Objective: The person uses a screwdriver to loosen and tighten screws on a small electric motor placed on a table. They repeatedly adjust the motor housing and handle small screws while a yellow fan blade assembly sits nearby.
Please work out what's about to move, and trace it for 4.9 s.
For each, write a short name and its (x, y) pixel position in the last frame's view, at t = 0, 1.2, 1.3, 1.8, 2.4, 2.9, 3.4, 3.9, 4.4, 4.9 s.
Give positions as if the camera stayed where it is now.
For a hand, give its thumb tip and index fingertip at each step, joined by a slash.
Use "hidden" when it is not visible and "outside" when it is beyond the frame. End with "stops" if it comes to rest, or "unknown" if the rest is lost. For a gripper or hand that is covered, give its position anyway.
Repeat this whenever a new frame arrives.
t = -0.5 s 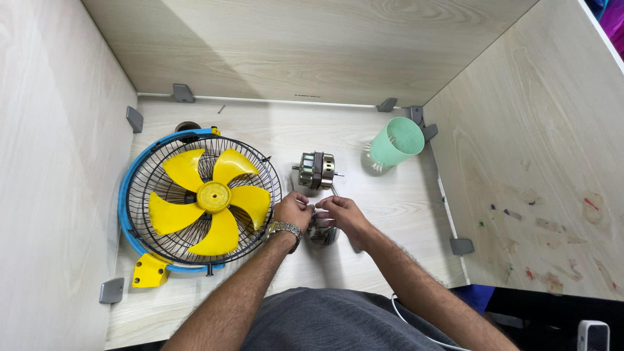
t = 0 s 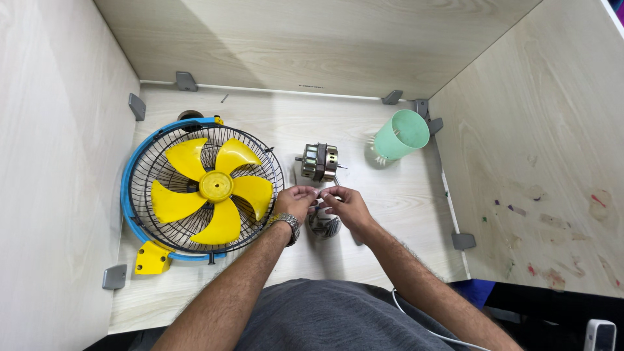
long thin metal screw: (319, 196) (336, 180) (336, 179) (333, 172) (328, 173) hidden hidden hidden hidden hidden
left hand: (316, 192)/(315, 192) (313, 171)/(311, 173) (313, 170)/(313, 173) (316, 171)/(315, 172) stops
right hand: (324, 194)/(320, 197) (344, 179)/(354, 179) (344, 177)/(355, 179) (339, 172)/(353, 177) (334, 173)/(348, 176) (335, 173)/(341, 170) stops

